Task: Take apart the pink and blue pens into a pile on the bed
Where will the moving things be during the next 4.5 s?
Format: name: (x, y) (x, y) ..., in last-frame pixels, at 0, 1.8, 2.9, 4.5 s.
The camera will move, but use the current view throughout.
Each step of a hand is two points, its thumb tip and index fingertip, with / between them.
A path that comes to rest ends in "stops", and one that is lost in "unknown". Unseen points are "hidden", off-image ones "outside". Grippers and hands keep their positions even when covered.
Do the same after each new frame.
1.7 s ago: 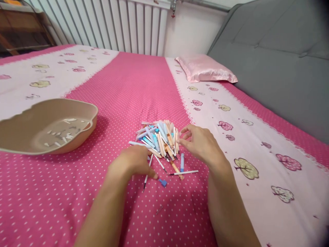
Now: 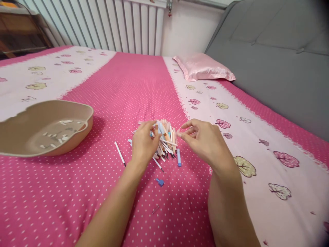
white pen refill: (120, 154) (118, 156) (129, 145) (127, 137)
white pen refill: (158, 164) (151, 179) (156, 164) (156, 164)
small blue pen topper: (160, 182) hidden (178, 141) hidden
left hand: (160, 133)/(158, 123) (126, 153)/(113, 160) (129, 144)/(130, 137) (129, 138)/(126, 132)
right hand: (182, 134)/(182, 130) (159, 179)/(155, 170) (178, 135)/(179, 134) (179, 144)/(180, 147)

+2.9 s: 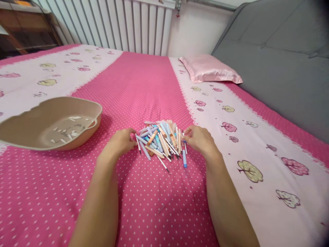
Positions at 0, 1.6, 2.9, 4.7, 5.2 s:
peach pen barrel: hidden (152, 137) (156, 123) (173, 136) (172, 134)
white pen refill: (138, 143) (138, 135) stops
white pen refill: hidden (186, 142) (186, 143) (199, 106) (190, 109)
small blue pen topper: (184, 141) hidden hidden (191, 142) (191, 142)
left hand: (136, 142)/(137, 135) (136, 136)/(133, 130) (166, 127)/(165, 126) (182, 145)/(179, 148) unknown
right hand: (185, 136)/(185, 134) (185, 145)/(186, 148) (187, 136)/(188, 142) (193, 113)/(191, 111) (184, 119)/(182, 118)

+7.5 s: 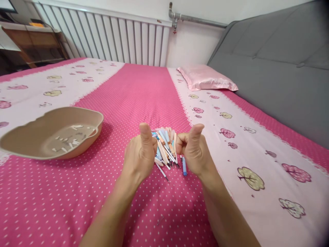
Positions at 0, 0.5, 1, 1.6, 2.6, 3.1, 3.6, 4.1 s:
peach pen barrel: hidden hidden hidden (199, 160) (163, 136) (152, 131) (163, 139) (168, 143)
peach pen cap with brown end: hidden hidden hidden hidden hidden (176, 142) (182, 124) (187, 120)
white pen refill: hidden hidden hidden (190, 141) (165, 125) (154, 121) (167, 129) (175, 132)
right hand: (200, 128)/(178, 156) (191, 128)/(179, 158) (191, 123)/(183, 151) (195, 152)/(194, 145) (176, 132)/(175, 113) (173, 152)/(176, 151) (179, 128)/(176, 129) (183, 127)/(180, 127)

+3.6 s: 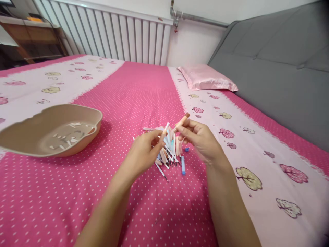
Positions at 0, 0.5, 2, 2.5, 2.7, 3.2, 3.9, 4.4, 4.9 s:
peach pen barrel: (162, 138) (168, 142) (172, 147) (172, 155) stops
white pen refill: (167, 128) (175, 131) hidden hidden hidden hidden hidden hidden hidden
left hand: (167, 143)/(169, 141) (169, 146)/(168, 152) (176, 152)/(182, 158) (178, 158)/(185, 165) (181, 157)/(185, 158) (182, 156)/(186, 156) (183, 157)/(187, 154) (178, 155)/(184, 160) (180, 154)/(186, 160)
right hand: (178, 127)/(176, 128) (183, 126)/(180, 126) (177, 136)/(172, 136) (181, 140)/(174, 140) (179, 140)/(176, 142) (181, 134)/(174, 124) (176, 137)/(172, 125) (179, 137)/(170, 123) (183, 133)/(171, 119)

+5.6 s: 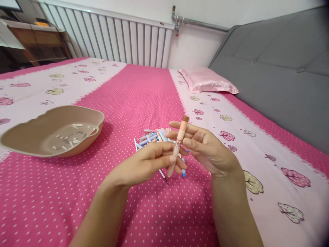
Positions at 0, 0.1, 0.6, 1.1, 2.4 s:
peach pen barrel: (174, 159) (175, 162) (175, 156) (173, 147) (173, 154)
peach pen cap with brown end: (183, 128) (184, 129) (182, 125) (174, 124) (181, 127)
left hand: (181, 158)/(190, 162) (182, 161)/(192, 165) (186, 154)/(191, 157) (181, 148)/(177, 148) (186, 155)/(179, 158)
right hand: (181, 141)/(171, 124) (182, 143)/(169, 126) (179, 139)/(171, 128) (172, 137)/(169, 127) (174, 140)/(172, 125)

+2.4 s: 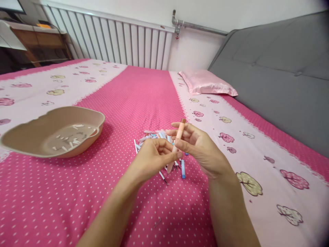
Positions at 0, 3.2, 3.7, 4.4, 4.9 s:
peach pen barrel: (173, 155) (203, 134) (203, 134) hidden hidden
peach pen cap with brown end: (181, 129) (201, 126) (201, 126) hidden hidden
right hand: (174, 141)/(173, 127) (217, 142)/(218, 138) outside outside outside/(274, 230)

